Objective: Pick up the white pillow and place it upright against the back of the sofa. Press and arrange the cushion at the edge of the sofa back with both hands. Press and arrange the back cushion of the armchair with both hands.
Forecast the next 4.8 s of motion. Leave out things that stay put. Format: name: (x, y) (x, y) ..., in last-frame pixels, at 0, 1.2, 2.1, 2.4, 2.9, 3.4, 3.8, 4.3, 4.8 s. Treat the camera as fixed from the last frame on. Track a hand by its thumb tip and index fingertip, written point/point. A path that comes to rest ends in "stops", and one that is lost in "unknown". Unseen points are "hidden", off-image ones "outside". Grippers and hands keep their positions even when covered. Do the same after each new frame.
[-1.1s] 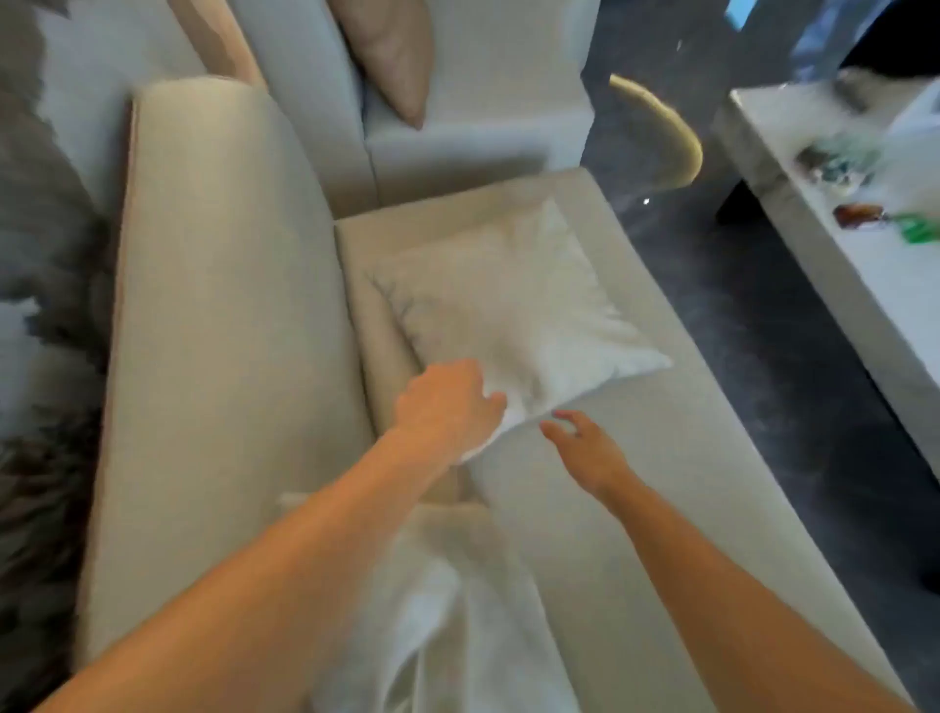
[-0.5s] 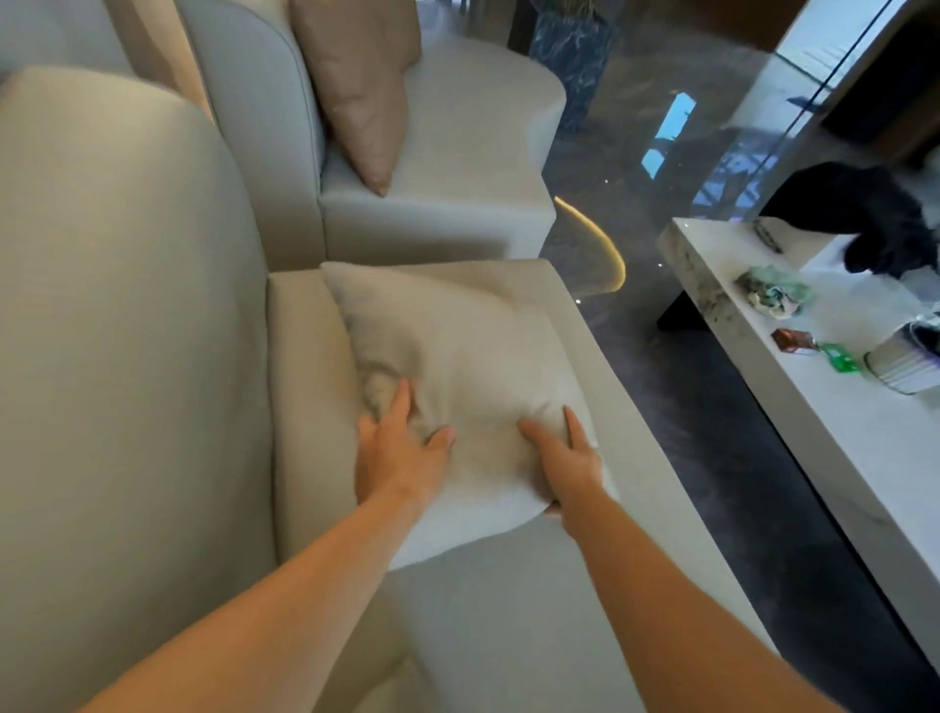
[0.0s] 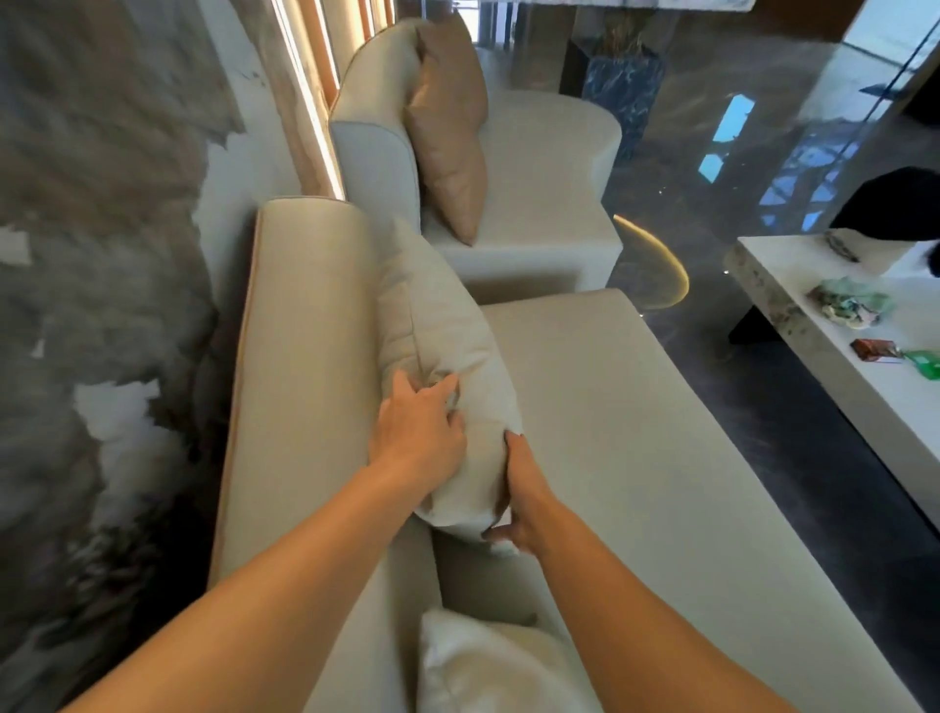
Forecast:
white pillow: (448, 382) (461, 303) stops
cream sofa section with tan back: (543, 515) hidden outside outside outside hidden hidden hidden hidden

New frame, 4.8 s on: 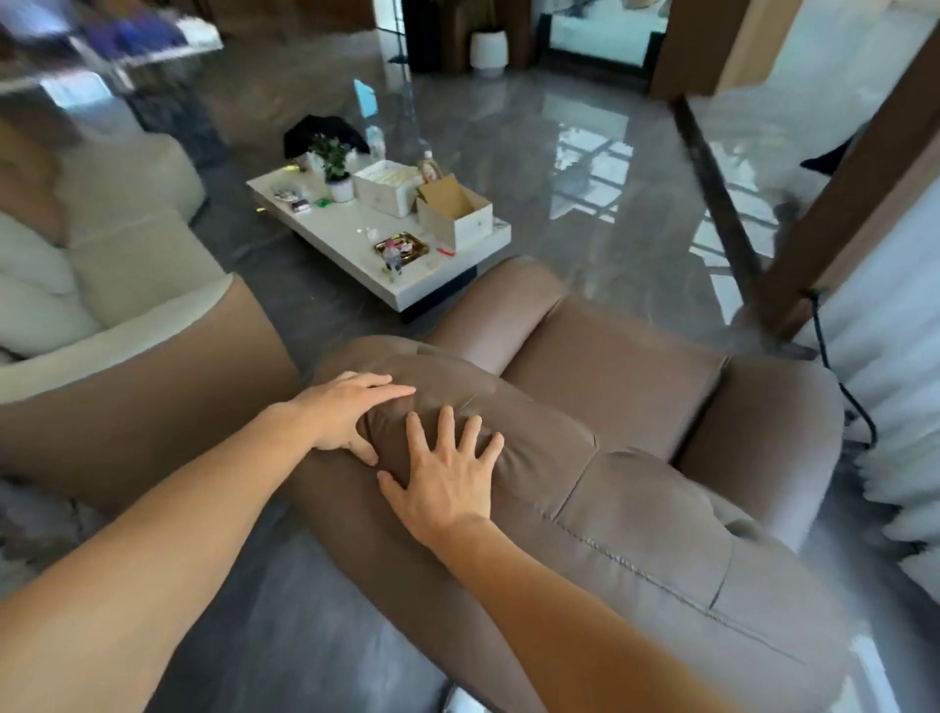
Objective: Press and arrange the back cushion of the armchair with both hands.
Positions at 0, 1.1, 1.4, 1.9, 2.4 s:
brown leather armchair: (587, 470) outside outside outside outside
left hand: (375, 459)/(410, 385) outside/(846, 621) outside outside outside
right hand: (384, 468)/(418, 413) outside/(910, 602) outside outside outside

